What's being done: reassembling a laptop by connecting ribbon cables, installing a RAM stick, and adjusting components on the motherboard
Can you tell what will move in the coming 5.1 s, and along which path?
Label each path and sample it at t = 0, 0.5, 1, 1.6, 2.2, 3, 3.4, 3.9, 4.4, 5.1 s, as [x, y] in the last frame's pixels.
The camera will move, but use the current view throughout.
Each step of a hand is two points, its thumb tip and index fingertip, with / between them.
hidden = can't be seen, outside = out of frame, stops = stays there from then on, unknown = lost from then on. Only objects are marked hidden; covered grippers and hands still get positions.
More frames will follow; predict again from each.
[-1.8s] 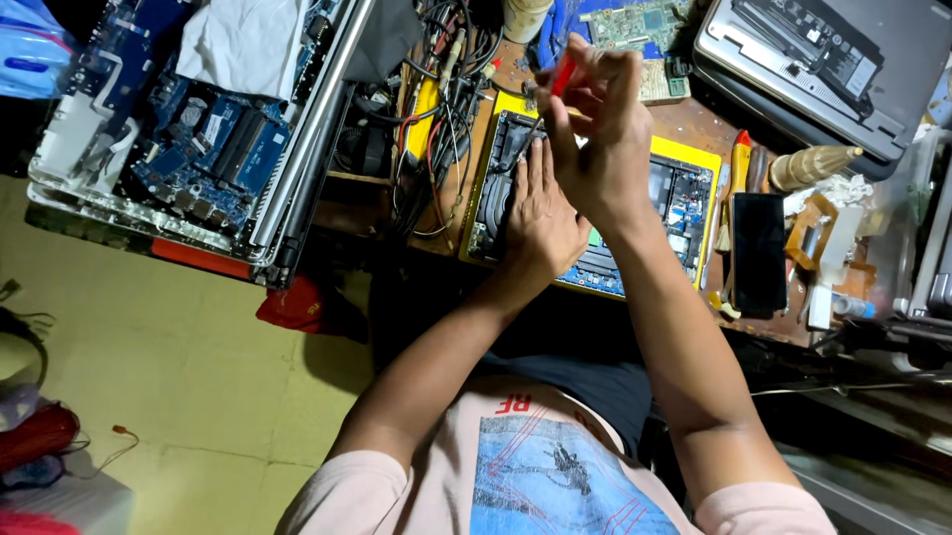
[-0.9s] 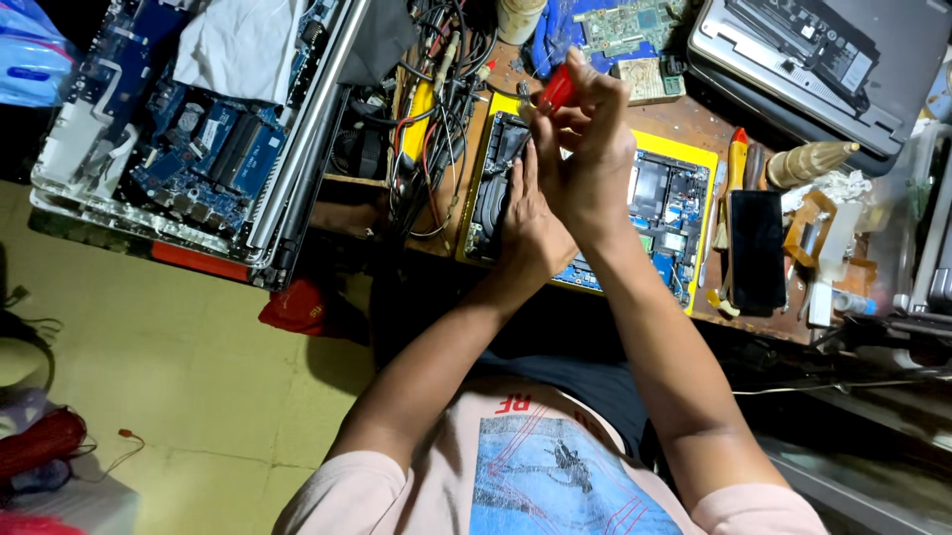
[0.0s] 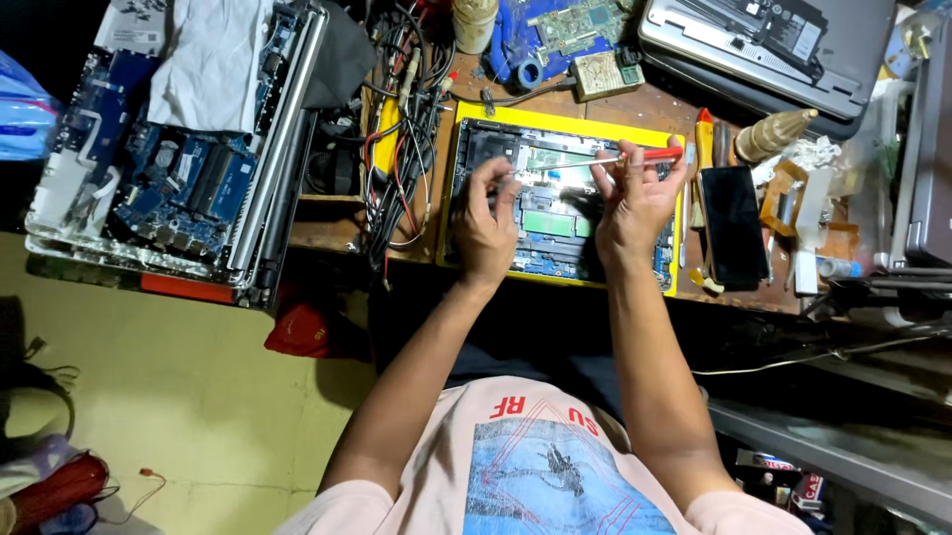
red-handled screwdriver: [610, 160] [607, 166] [603, 167] [604, 168] [616, 157] [521, 65] [501, 61] [502, 55] [501, 61] [500, 67]
left hand: [513, 182]/[505, 161] [512, 182]/[517, 182] [493, 175]/[505, 175] [492, 176]/[505, 180] [493, 173]/[508, 175] [516, 171]/[476, 144] [509, 166]/[495, 150] stops
right hand: [640, 148]/[673, 140] [635, 155]/[666, 146] [646, 159]/[673, 151] [644, 160]/[672, 151] [600, 147]/[617, 125] [522, 81]/[512, 61] [493, 80]/[514, 83] [485, 77]/[478, 70] [470, 76]/outside [455, 8]/[527, 13]

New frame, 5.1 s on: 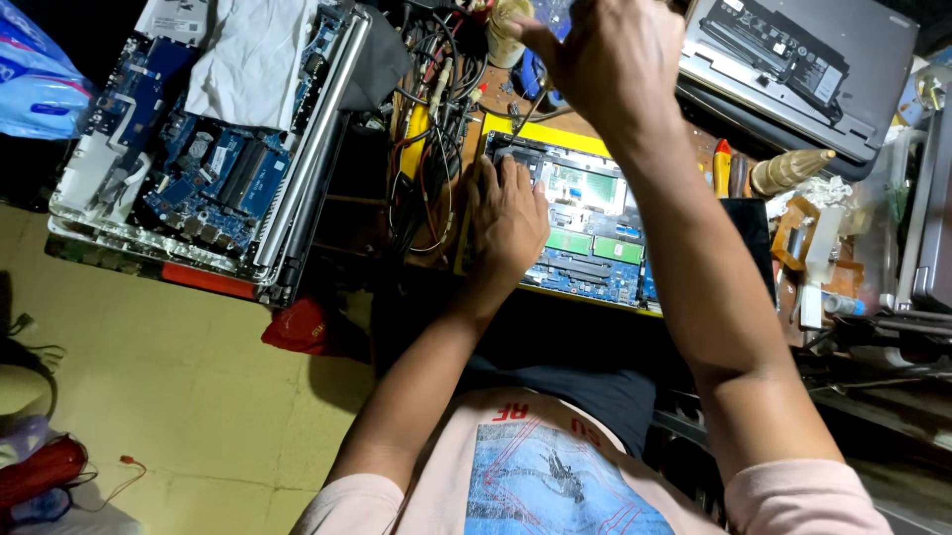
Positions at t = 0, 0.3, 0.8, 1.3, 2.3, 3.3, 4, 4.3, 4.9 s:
red-handled screwdriver: [544, 86] [552, 87] [545, 86] [538, 84] [557, 78] [634, 193] stops
left hand: [541, 181]/[521, 167] [542, 186]/[525, 172] [543, 185]/[522, 167] [542, 184]/[521, 164] [542, 187]/[524, 170] [543, 189]/[549, 183] [540, 189]/[546, 191] [540, 187]/[547, 194] [534, 185]/[540, 187]
right hand: [507, 26]/[576, 37] [547, 14]/[595, 13] [528, 8]/[579, 70] [546, 34]/[564, 12] [537, 43]/[580, 14] [633, 183]/[638, 184] [634, 188]/[641, 186] [637, 189]/[644, 188] [649, 190]/[650, 190]

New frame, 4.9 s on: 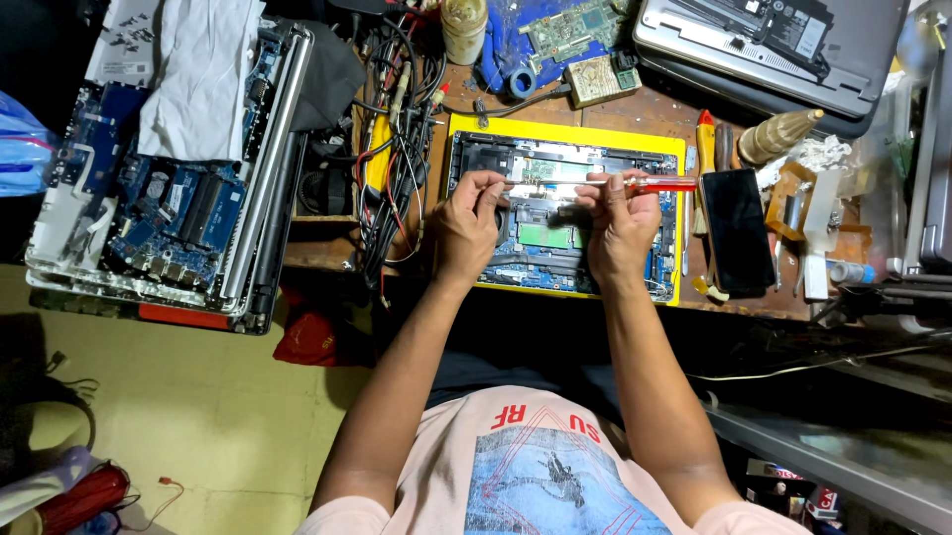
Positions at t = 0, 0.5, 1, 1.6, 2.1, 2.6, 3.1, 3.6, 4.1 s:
red-handled screwdriver: [604, 183] [604, 183] [605, 179] [575, 156] [530, 135] [531, 132] [530, 140] [529, 128] [521, 120]
left hand: [494, 184]/[501, 185] [494, 184]/[503, 184] [492, 184]/[507, 178] [477, 200]/[496, 164] [513, 183]/[507, 161] [496, 176]/[531, 170] [513, 158]/[524, 157] [525, 155]/[526, 162] [506, 162]/[516, 175]
right hand: [618, 174]/[621, 173] [619, 175]/[622, 173] [618, 170]/[622, 171] [574, 153]/[575, 147] [508, 149]/[533, 162] [531, 127]/[524, 68] [494, 123]/[516, 111] [491, 130]/[553, 124] [502, 123]/[538, 118]

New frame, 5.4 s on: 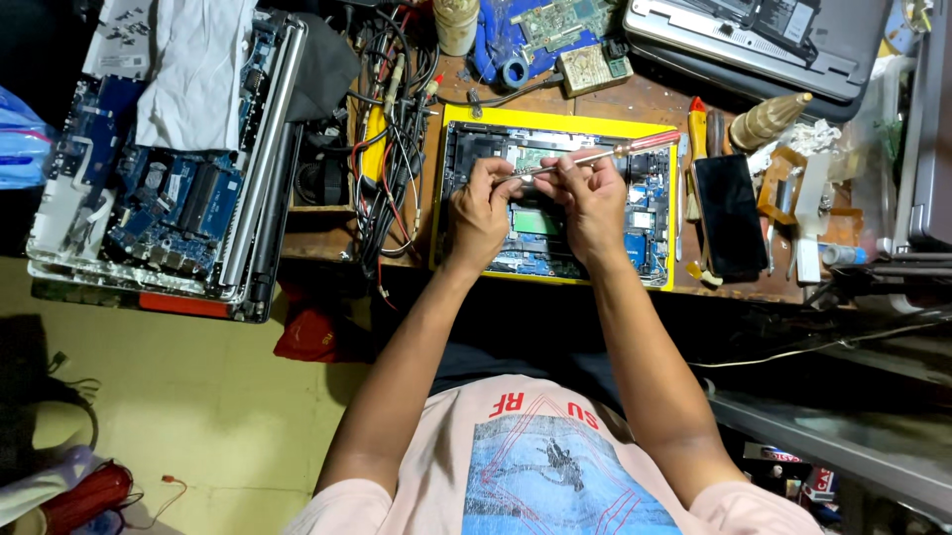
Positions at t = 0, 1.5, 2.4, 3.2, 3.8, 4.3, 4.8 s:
red-handled screwdriver: [598, 156] [600, 154] [603, 158] [606, 165] [606, 166] [609, 153] [578, 85]
left hand: [514, 178]/[510, 170] [519, 176]/[518, 176] [512, 180]/[520, 184] [494, 170]/[501, 170] [495, 169]/[501, 172] [490, 166]/[499, 172] [497, 189]/[502, 157]
right hand: [564, 157]/[568, 158] [561, 156]/[566, 157] [563, 161]/[568, 161] [576, 158]/[582, 157] [571, 159]/[579, 159] [559, 156]/[569, 152] [538, 114]/[538, 105]

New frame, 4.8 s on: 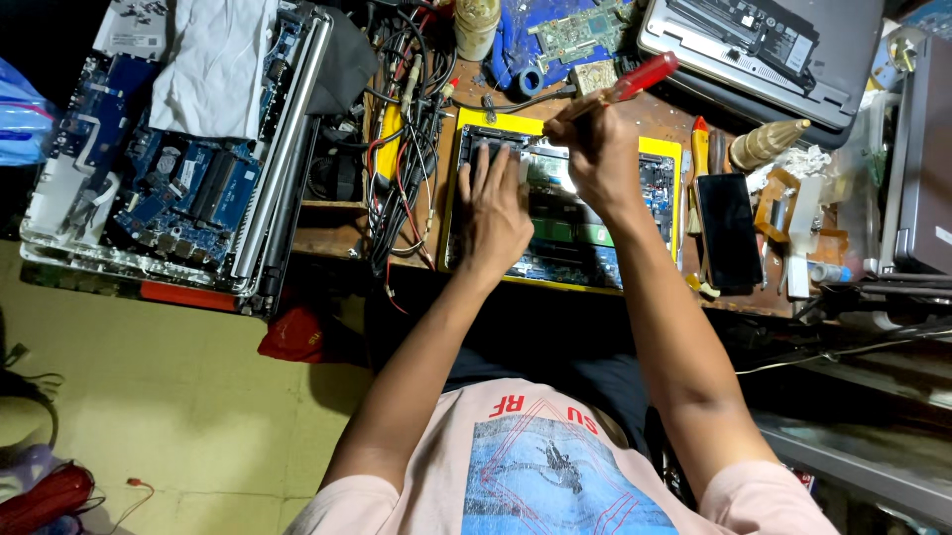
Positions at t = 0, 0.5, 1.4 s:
red-handled screwdriver: [601, 100] [559, 89] [563, 63]
left hand: [510, 196]/[516, 164] [530, 211]/[514, 153] [514, 127]/[541, 117]
right hand: [559, 125]/[561, 116] [526, 109]/[546, 132] [553, 47]/[568, 44]

